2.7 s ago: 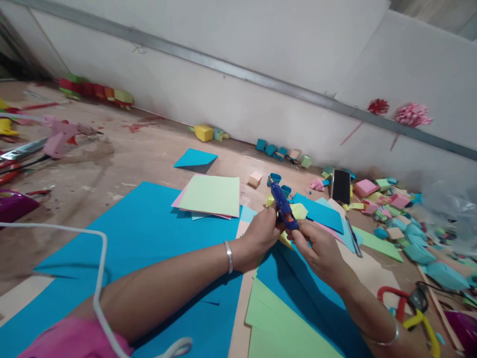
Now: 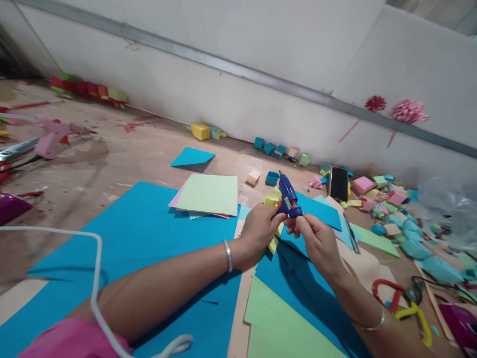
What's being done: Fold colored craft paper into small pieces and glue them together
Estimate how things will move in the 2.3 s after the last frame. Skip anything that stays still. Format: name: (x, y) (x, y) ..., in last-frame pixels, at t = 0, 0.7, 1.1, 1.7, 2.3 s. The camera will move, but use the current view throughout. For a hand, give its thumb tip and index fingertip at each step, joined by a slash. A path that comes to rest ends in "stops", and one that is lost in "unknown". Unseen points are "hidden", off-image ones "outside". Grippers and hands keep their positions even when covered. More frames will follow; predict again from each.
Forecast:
blue hot glue gun: (288, 197) (285, 197) (291, 199) (272, 188) (272, 188)
left hand: (285, 214)/(280, 223) (286, 216)/(282, 222) (286, 214)/(287, 220) (272, 196)/(272, 212) (272, 196)/(273, 211)
right hand: (299, 216)/(291, 228) (301, 215)/(295, 228) (296, 217)/(296, 240) (295, 217)/(290, 231) (295, 211)/(294, 219)

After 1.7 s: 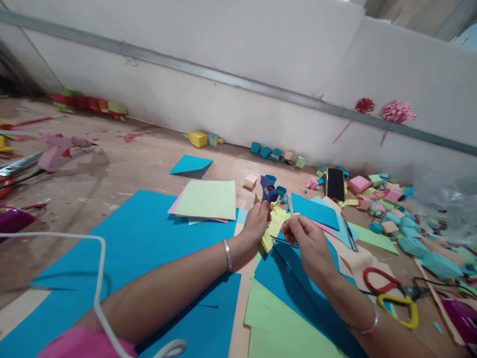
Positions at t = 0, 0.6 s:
right hand: (290, 218)/(286, 232) (291, 212)/(290, 221)

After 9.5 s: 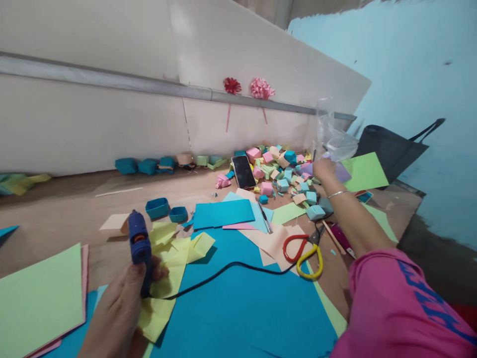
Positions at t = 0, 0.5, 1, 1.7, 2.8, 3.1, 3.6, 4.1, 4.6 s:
blue hot glue gun: hidden hidden (139, 242) (123, 254) (123, 276) (129, 291) (129, 297) (115, 297) (119, 292)
long clear glue stick: hidden hidden (307, 148) (228, 249) (221, 272) (214, 292) (205, 292) (195, 286) (188, 283)
right hand: (305, 169)/(308, 165) (292, 172)/(295, 170) (304, 135)/(306, 134) (243, 264)/(225, 250) (223, 281)/(221, 274) (211, 295)/(224, 306) (202, 301)/(212, 309) (195, 297)/(213, 299) (186, 282)/(198, 295)

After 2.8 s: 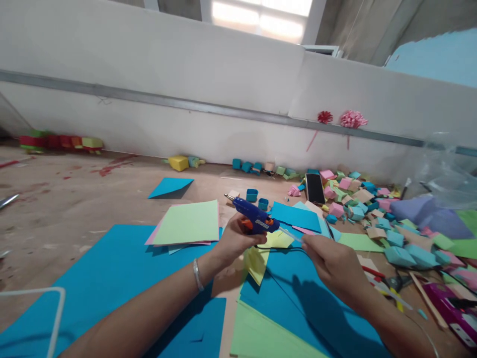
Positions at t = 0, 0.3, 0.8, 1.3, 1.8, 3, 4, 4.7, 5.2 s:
blue hot glue gun: (253, 215) (256, 223) (258, 225) (254, 222) (254, 221) (253, 219) (265, 231) (289, 257) (317, 289)
long clear glue stick: (303, 242) (297, 252) (292, 248) (288, 239) (285, 235) (282, 225) (304, 239) hidden hidden
left hand: (270, 240)/(262, 218) (273, 244)/(266, 229) (275, 247)/(273, 235) (268, 233)/(269, 232) (268, 230)/(268, 231) (265, 223)/(266, 227) (279, 247)/(271, 230) (292, 266)/(304, 268) (320, 334)/(334, 322)
right hand: (306, 246)/(300, 245) (298, 250)/(300, 265) (292, 249)/(293, 262) (290, 244)/(297, 254) (287, 232)/(288, 247) (286, 228)/(286, 226) (306, 249)/(301, 239) unknown

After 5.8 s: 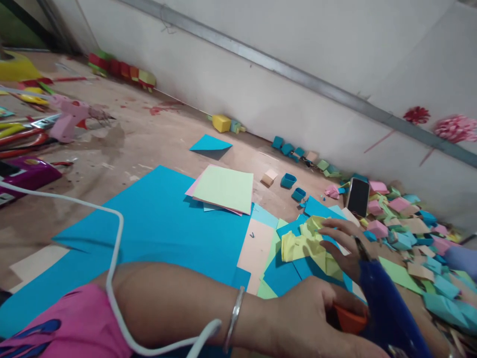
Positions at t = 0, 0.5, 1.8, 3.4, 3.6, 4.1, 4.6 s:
blue hot glue gun: (389, 310) (403, 314) hidden (385, 288) (386, 289) (379, 281) (374, 280)
crumpled yellow paper: (309, 246) (289, 217) (253, 190) hidden (292, 196) (263, 205) (261, 200)
right hand: (324, 241)/(320, 234) (296, 227)/(298, 222) (263, 203)/(261, 209) unknown

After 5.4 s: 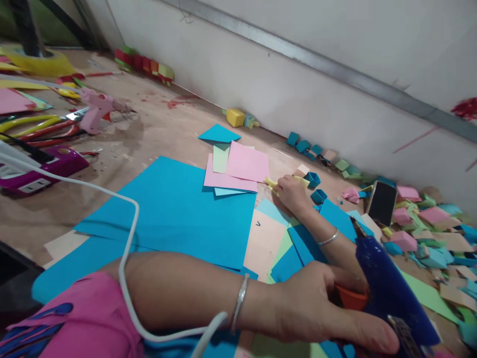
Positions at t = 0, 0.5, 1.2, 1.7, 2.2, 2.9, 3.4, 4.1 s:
blue hot glue gun: (389, 291) (404, 306) (387, 288) (339, 239) outside (395, 338) (380, 321) (357, 285)
crumpled yellow paper: (283, 183) (285, 186) (286, 177) (359, 249) outside (376, 277) (411, 290) (383, 277)
left hand: outside/(405, 344) outside/(405, 357) (411, 333)/(387, 318) (353, 258)/(342, 255) outside outside (391, 351)/(353, 338) (346, 315)/(345, 311)
right hand: (280, 185)/(280, 191) (275, 195)/(275, 196) (282, 183)/(281, 185) unknown

